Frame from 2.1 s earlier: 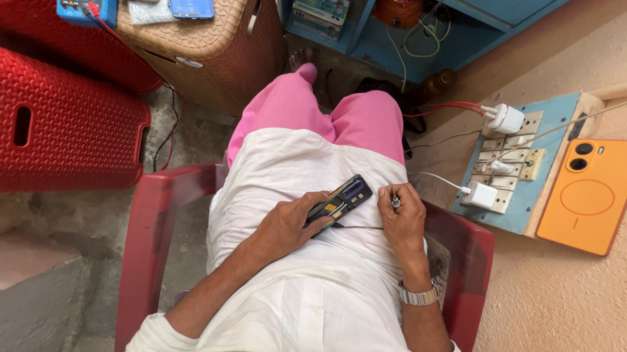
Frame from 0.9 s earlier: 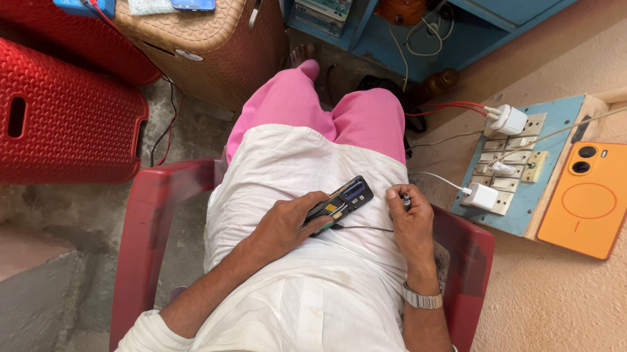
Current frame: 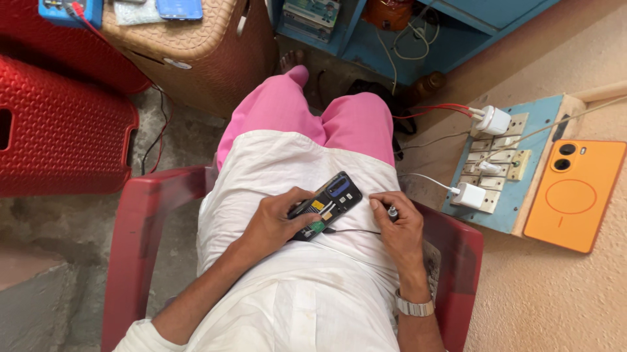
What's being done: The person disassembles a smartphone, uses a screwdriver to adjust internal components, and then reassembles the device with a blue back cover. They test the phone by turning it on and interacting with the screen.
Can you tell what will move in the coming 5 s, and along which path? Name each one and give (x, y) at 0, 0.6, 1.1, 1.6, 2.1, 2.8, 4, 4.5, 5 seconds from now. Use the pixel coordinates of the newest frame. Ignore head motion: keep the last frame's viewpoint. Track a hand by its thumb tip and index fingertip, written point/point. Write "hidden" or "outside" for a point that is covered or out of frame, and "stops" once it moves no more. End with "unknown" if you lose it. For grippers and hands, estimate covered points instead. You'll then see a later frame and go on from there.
small precision screwdriver: (391, 211) (371, 202) (372, 210) (331, 223) (347, 214) (341, 220) (383, 200) (380, 200) (368, 192)
left hand: (317, 219)/(314, 198) (312, 205)/(308, 189) (312, 209)/(301, 180) (305, 204)/(314, 204) (307, 204)/(313, 209) (309, 204)/(314, 207) (305, 215)/(312, 208) (306, 215)/(313, 209) (306, 218)/(314, 213)
right hand: (372, 202)/(373, 196) (354, 189)/(357, 179) (354, 196)/(358, 185) (315, 214)/(310, 200) (331, 218)/(341, 191) (331, 222)/(334, 207) (373, 195)/(378, 185) (368, 194)/(375, 183) (368, 186)/(375, 188)

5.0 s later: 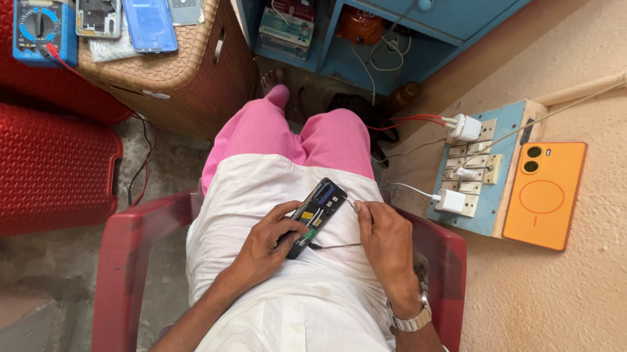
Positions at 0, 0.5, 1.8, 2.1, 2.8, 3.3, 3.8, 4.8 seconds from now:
black smartphone body: (315, 216) (314, 213) (314, 215) (314, 214) (311, 211) (310, 210) (309, 212) (312, 198)
small precision screwdriver: (357, 208) (364, 214) (360, 205) (360, 205) (378, 202) (354, 202) (347, 201) outside
left hand: (297, 237)/(305, 232) (296, 234)/(304, 229) (300, 237)/(307, 232) (299, 237)/(306, 232) (288, 229)/(299, 207) (282, 220)/(300, 203) (282, 224)/(304, 204) (279, 218)/(303, 197)
right hand: (356, 203)/(363, 204) (352, 213)/(364, 196) (360, 199)/(365, 196) (353, 205)/(365, 190) (366, 208)/(367, 200) (319, 209)/(339, 194) (317, 210)/(342, 196) outside

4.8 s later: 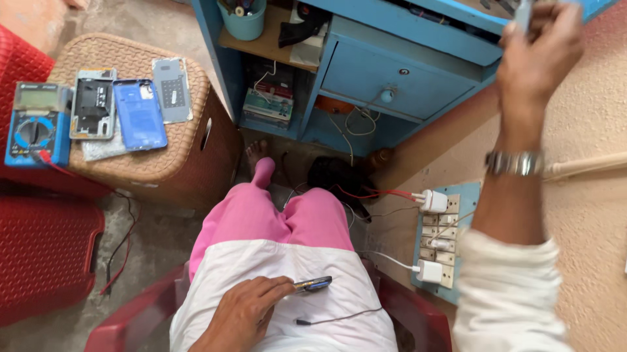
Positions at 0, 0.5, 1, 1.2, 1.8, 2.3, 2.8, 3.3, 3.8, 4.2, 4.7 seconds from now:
black smartphone body: (299, 286) (288, 288) (273, 240) (275, 224) (303, 226) (324, 234) (309, 229) (287, 257) (277, 260) (285, 244) hidden
blue phone back cover: (140, 114) (140, 114) (140, 114) (140, 114) (140, 114) (154, 117) (194, 153) (251, 234) (257, 245) (256, 260) (271, 270)
left hand: (266, 309)/(290, 288) (266, 300)/(280, 283) (257, 258)/(254, 234) (262, 245)/(254, 220) (131, 120)/(118, 116) (142, 130)/(133, 132) (162, 156)/(158, 152) (238, 265)/(225, 242) (247, 274)/(237, 255) (262, 291)/(245, 263) (257, 281)/(253, 248)

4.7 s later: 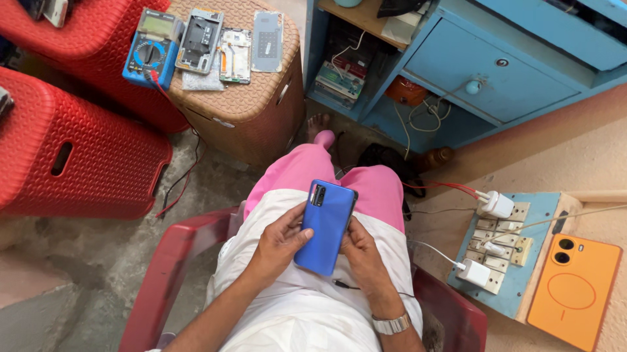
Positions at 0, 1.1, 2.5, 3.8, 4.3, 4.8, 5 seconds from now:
blue phone back cover: (325, 227) (342, 214) (349, 214) (352, 238) (352, 259) (360, 272) (360, 272)
left hand: (312, 233)/(310, 203) (344, 219)/(354, 197) (353, 226)/(356, 183) (365, 235)/(375, 221) (360, 271)/(358, 273) (363, 287)/(363, 285) (365, 289)/(368, 285)
right hand: (339, 230)/(329, 216) (334, 258)/(373, 209) (339, 258)/(368, 213) (379, 233)/(398, 203) (373, 253)/(374, 240) (381, 267)/(379, 258) (384, 267)/(381, 258)

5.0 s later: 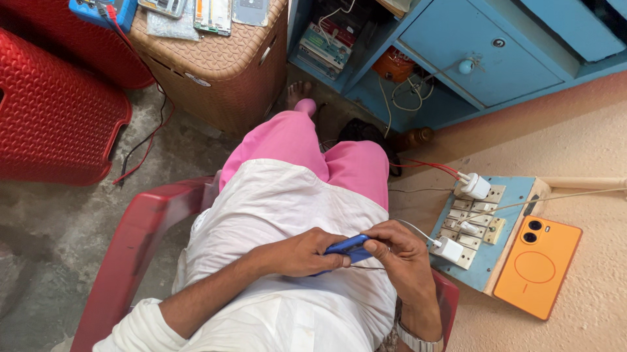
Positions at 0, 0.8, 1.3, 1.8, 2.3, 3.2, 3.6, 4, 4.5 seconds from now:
blue phone back cover: (346, 248) (324, 206) (326, 209) (324, 210) (327, 207) (333, 205) stops
left hand: (347, 265)/(349, 261) (328, 197)/(335, 185) (314, 185)/(336, 189) (311, 185)/(336, 196) (325, 186)/(329, 170) (323, 197)/(320, 166) (327, 203)/(317, 161) (325, 202)/(319, 163) (329, 211)/(317, 169)
right hand: (367, 244)/(365, 235) (303, 249)/(342, 199) (305, 251)/(347, 199) (303, 253)/(345, 199) (314, 250)/(340, 205) (320, 249)/(336, 207) (320, 254)/(336, 210) (322, 255)/(334, 210) (325, 257)/(336, 216)

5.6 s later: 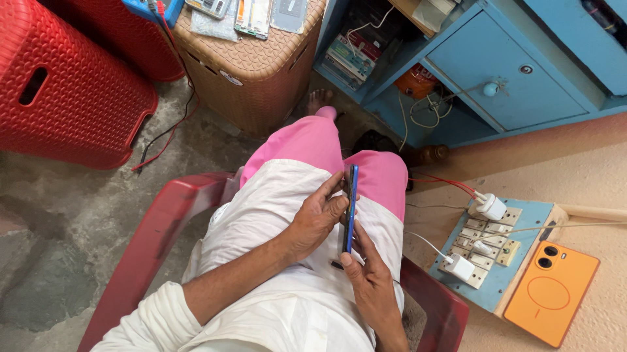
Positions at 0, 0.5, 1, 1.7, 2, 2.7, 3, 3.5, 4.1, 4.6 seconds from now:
black smartphone body: (347, 209) (351, 204) (351, 201) (352, 193) (355, 193) (358, 209) (345, 230) (338, 268) (335, 277) (335, 285)
blue phone back cover: (352, 209) (357, 204) (366, 203) (358, 196) (361, 198) (362, 212) (350, 231) (338, 272) (338, 281) (335, 291)
left hand: (345, 200)/(349, 173) (347, 199)/(350, 173) (347, 179)/(360, 162) (351, 191)/(355, 161) (354, 194)/(355, 163) (360, 212)/(362, 186) (350, 246)/(366, 202) (325, 287)/(357, 264) (331, 294)/(344, 276) (320, 302)/(323, 283)
right hand: (343, 257)/(356, 224) (345, 252)/(356, 219) (352, 253)/(368, 219) (347, 244)/(362, 213) (342, 245)/(359, 213) (348, 237)/(362, 206) (357, 249)/(373, 219) (371, 276)/(374, 260) (369, 290)/(368, 276) (361, 302)/(362, 286)

